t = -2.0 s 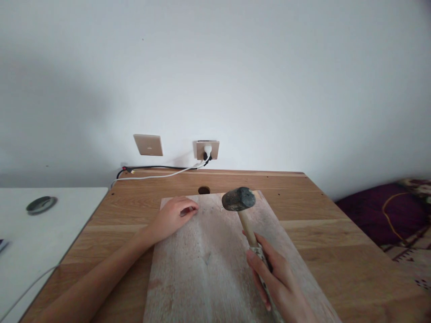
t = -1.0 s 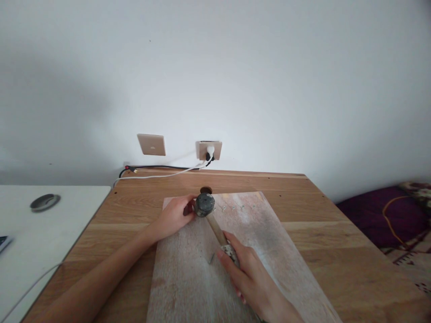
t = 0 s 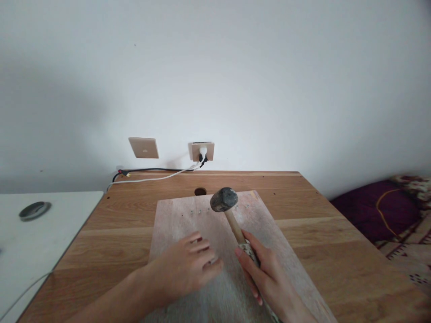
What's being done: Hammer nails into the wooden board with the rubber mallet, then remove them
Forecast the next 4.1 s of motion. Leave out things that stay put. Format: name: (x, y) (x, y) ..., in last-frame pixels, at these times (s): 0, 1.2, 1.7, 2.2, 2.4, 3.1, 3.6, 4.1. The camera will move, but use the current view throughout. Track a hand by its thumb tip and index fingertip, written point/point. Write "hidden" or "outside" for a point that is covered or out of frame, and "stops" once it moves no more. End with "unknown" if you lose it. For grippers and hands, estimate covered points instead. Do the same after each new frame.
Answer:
rubber mallet with white handle: (240, 238) (208, 240) (204, 242) (206, 242) (226, 245) (262, 256) (202, 241) (234, 249)
left hand: (212, 262)/(215, 261) (180, 215)/(182, 212) (176, 216)/(183, 208) (176, 216)/(184, 207) (183, 214)/(186, 208) stops
right hand: (234, 246)/(231, 237) (204, 252)/(201, 238) (202, 253)/(198, 240) (204, 254)/(201, 242) (222, 253)/(216, 246) (255, 258)/(250, 251) (196, 256)/(197, 240) (231, 255)/(222, 248)

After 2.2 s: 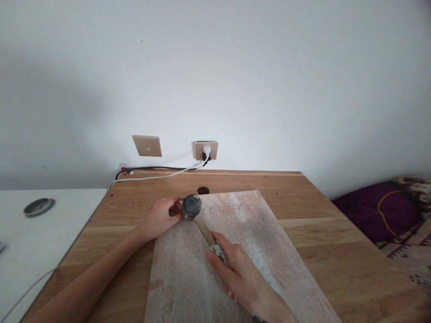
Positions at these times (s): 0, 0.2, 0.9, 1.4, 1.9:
rubber mallet with white handle: (211, 240) (231, 244) (266, 255) (206, 240) (239, 248)
right hand: (209, 252)/(205, 241) (228, 251)/(220, 245) (260, 257)/(254, 250) (201, 254)/(201, 239) (237, 254)/(227, 247)

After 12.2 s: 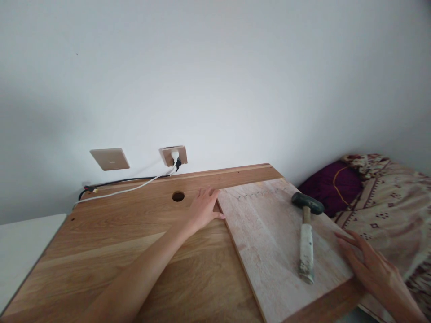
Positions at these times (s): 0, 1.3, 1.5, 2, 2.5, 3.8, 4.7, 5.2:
pale wooden board: (277, 233) (242, 231) (217, 237) (193, 248) (198, 243) stops
left hand: (223, 216)/(222, 194) (199, 202)/(194, 195) (172, 207)/(168, 202) (161, 210)/(161, 201) (168, 225)/(174, 208) (165, 207)/(172, 202) (167, 205)/(171, 210) (173, 203)/(177, 208)
right hand: (342, 244)/(340, 233) (324, 258)/(320, 246) (306, 270)/(300, 254) (260, 259)/(250, 244) (223, 243)/(222, 248) (230, 178)/(228, 178) (221, 194)/(225, 190) (213, 197)/(216, 194)

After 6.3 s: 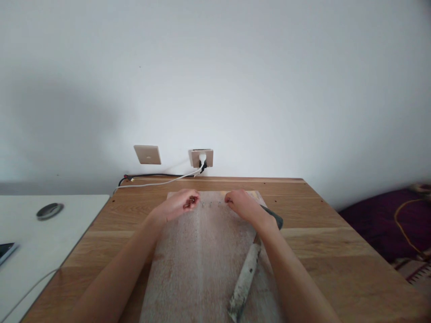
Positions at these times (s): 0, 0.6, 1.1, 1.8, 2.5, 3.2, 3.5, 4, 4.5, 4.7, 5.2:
bunch of small metal nails: (191, 202) hidden hidden (210, 212) (207, 217) (209, 221) (211, 222) (216, 224) stops
left hand: (200, 192)/(195, 202) (202, 205)/(202, 209) (204, 196)/(199, 204) (212, 194)/(211, 198) (220, 210)/(211, 215) (205, 228)/(211, 232) (207, 229)/(211, 230) (213, 228)/(220, 231) (215, 223)/(224, 228) stops
right hand: (223, 206)/(225, 201) (213, 207)/(215, 202) (205, 208)/(207, 202) (213, 201)/(204, 205) (214, 195)/(209, 190) (217, 195)/(213, 189) (218, 196)/(213, 189) (217, 199)/(212, 189) stops

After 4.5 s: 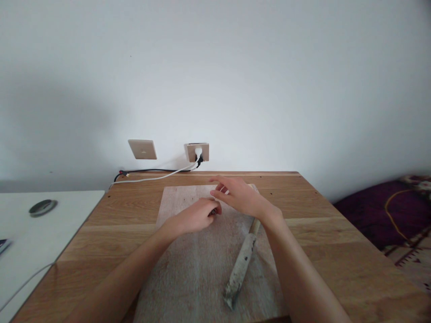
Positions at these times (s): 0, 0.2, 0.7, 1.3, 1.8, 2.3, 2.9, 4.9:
pale wooden board: (211, 239) (211, 239) (211, 239) (211, 239) (211, 239) (211, 239) (211, 239) (155, 244)
left hand: (212, 215)/(220, 220) (212, 216)/(220, 220) (209, 217)/(219, 218) (209, 217)/(221, 218) (209, 218)/(219, 218) (202, 200)/(204, 199) (204, 215)/(205, 203) unknown
right hand: (213, 192)/(208, 183) (212, 193)/(208, 183) (212, 194)/(208, 183) (212, 194)/(208, 184) (212, 193)/(208, 183) (237, 162)/(239, 172) (247, 240)/(243, 234) (219, 279)/(216, 256)

